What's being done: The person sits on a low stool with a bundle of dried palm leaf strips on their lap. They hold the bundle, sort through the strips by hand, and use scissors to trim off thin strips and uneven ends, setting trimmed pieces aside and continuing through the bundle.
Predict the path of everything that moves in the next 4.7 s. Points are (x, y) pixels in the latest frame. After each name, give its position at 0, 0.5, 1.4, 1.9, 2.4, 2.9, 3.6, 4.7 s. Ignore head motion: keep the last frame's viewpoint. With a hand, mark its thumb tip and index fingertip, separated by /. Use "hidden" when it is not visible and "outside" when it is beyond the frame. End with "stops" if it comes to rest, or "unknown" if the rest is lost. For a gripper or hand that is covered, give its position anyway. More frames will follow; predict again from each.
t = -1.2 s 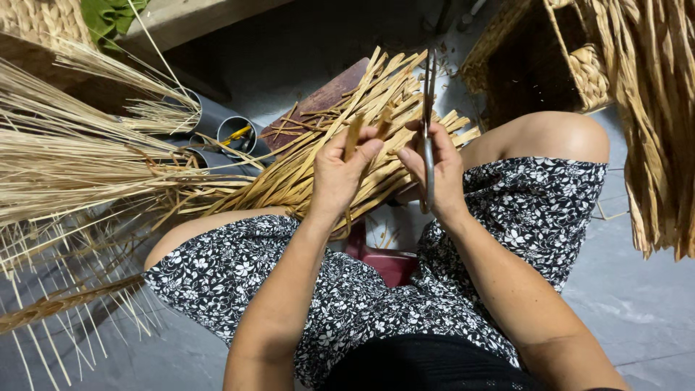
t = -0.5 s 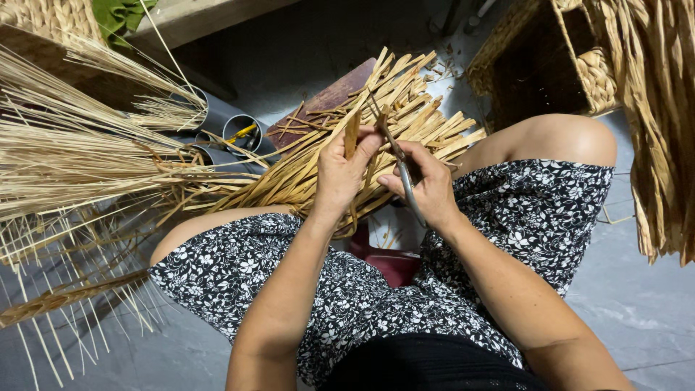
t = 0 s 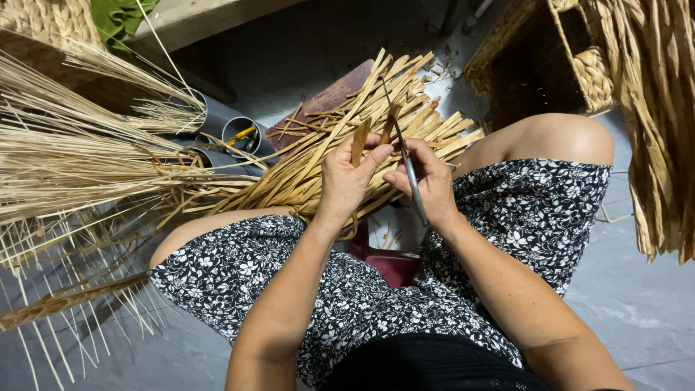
large metal scissors: (405, 152) (427, 140) (394, 156) (452, 135) (457, 126) (452, 121) (436, 132) (393, 159)
small bunch of trimmed palm strips: (357, 150) (353, 147) (344, 144) (312, 130) (330, 128) (339, 132) (363, 151) (346, 142)
single dried palm strip: (387, 130) (385, 129) (370, 134) hidden hidden hidden hidden hidden
single dried palm strip: hidden hidden hidden hidden hidden (380, 98) (405, 162) (375, 164)
left hand: (387, 149)/(384, 141) (377, 145)/(377, 138) (367, 140)/(368, 136) (326, 118)/(338, 114) (341, 124)/(333, 120) (356, 141)/(353, 141) (395, 151)/(394, 138) (371, 144)/(369, 138)
right hand: (384, 175)/(395, 147) (399, 159)/(409, 136) (377, 181)/(391, 145) (430, 142)/(436, 122) (435, 137)/(436, 120) (423, 135)/(433, 116) (405, 166)/(413, 126) (376, 191)/(393, 145)

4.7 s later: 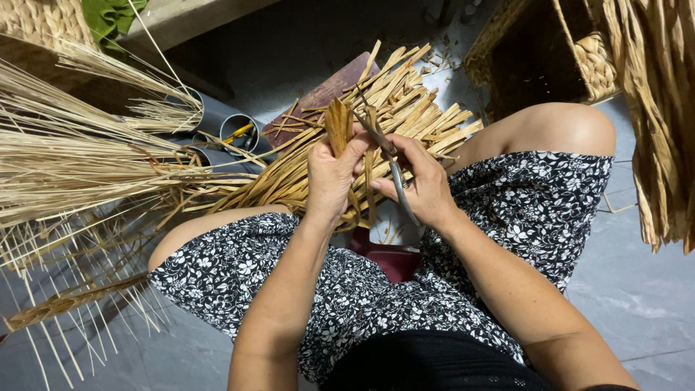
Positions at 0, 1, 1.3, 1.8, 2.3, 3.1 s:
large metal scissors: (388, 152) (476, 114) (456, 115) (461, 101) (433, 111) (398, 144)
small bunch of trimmed palm strips: (339, 136) (318, 110) (331, 147) (364, 131) (362, 139) (343, 134)
single dried palm strip: hidden hidden hidden (428, 100) (411, 139) (372, 145)
left hand: (365, 137)/(363, 131) (340, 106)/(340, 109) (359, 129)/(348, 118) (381, 146)/(376, 145) (391, 147)/(386, 135) (372, 133)/(369, 127)
right hand: (371, 185)/(388, 137) (460, 121)/(452, 113) (437, 123)/(435, 119) (422, 123)/(435, 104) (396, 150)/(410, 118) (379, 174)/(396, 129)

